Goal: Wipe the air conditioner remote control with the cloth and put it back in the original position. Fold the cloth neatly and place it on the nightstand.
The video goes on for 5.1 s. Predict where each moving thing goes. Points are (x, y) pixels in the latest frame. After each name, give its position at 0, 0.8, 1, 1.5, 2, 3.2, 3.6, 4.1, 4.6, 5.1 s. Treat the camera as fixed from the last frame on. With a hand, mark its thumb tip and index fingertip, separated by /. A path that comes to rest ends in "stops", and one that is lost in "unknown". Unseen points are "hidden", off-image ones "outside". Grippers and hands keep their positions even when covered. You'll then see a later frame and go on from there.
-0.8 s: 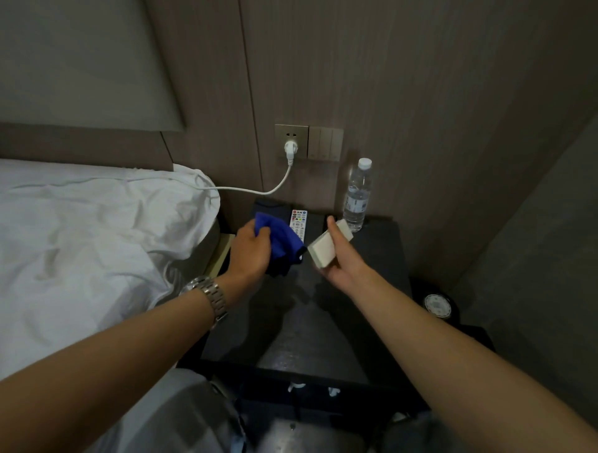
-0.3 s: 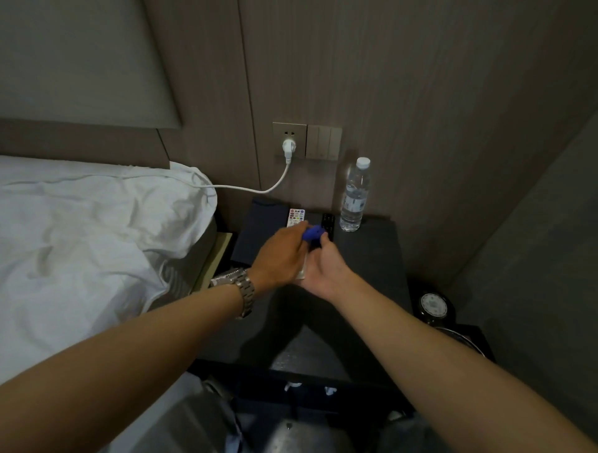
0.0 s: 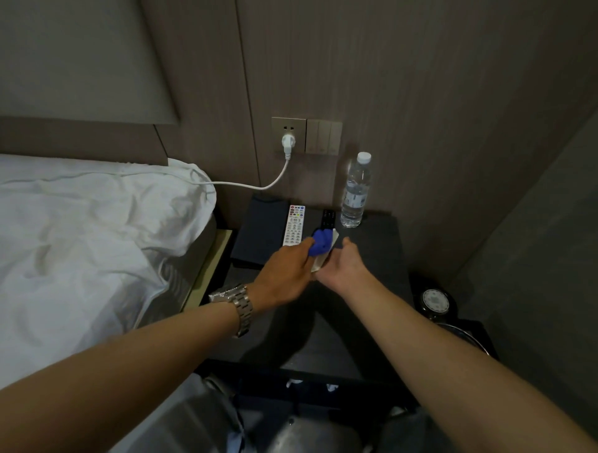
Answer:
blue cloth with black trim: (320, 243) (323, 235) (291, 231) (288, 237) (300, 256) hidden (314, 249) (311, 239) (321, 256) (325, 271)
white air conditioner remote: (325, 252) (340, 244) (341, 243) (332, 236) (324, 230) (326, 221) stops
left hand: (318, 253)/(319, 255) (329, 240)/(325, 232) (327, 234)/(333, 223) (319, 234)/(318, 232) (321, 248)/(316, 231) (324, 237)/(320, 217) (322, 240)/(318, 215) (321, 241)/(310, 211) (325, 230)/(320, 235) (324, 238)/(325, 246)
right hand: (343, 237)/(312, 240) (336, 236)/(339, 238) (331, 235)/(341, 231) (327, 233)/(338, 226) (322, 227)/(329, 221) (342, 210)/(358, 194) (335, 212)/(356, 193) (336, 243)/(336, 231) (339, 252)/(322, 242) (339, 262)/(329, 257)

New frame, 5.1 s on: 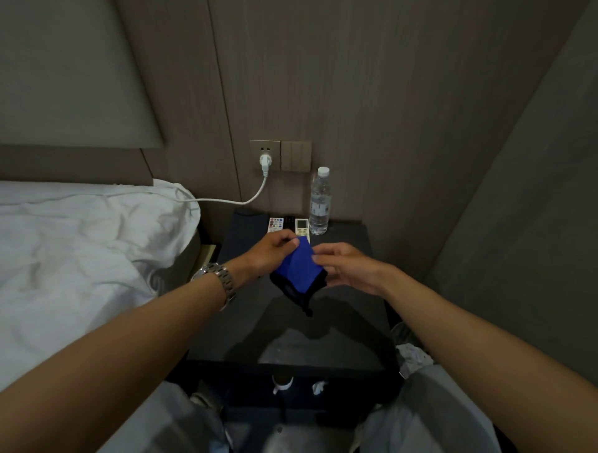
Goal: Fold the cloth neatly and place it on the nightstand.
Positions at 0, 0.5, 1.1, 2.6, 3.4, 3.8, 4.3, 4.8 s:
blue cloth with black trim: (300, 269) (326, 272) (331, 275) (339, 254) (350, 255) (349, 232) stops
left hand: (298, 240)/(300, 248) (307, 266)/(314, 257) (325, 243)/(335, 240) (318, 246)/(318, 248) (333, 259)/(329, 239) (334, 231)/(331, 215) (333, 237)/(335, 234) (335, 236)/(335, 231)
right hand: (311, 259)/(303, 256) (324, 247)/(318, 248) (365, 236)/(348, 252) (356, 242)/(352, 240) (364, 259)/(368, 246) (364, 242)/(364, 224) (361, 243)/(365, 226) (361, 244)/(366, 237)

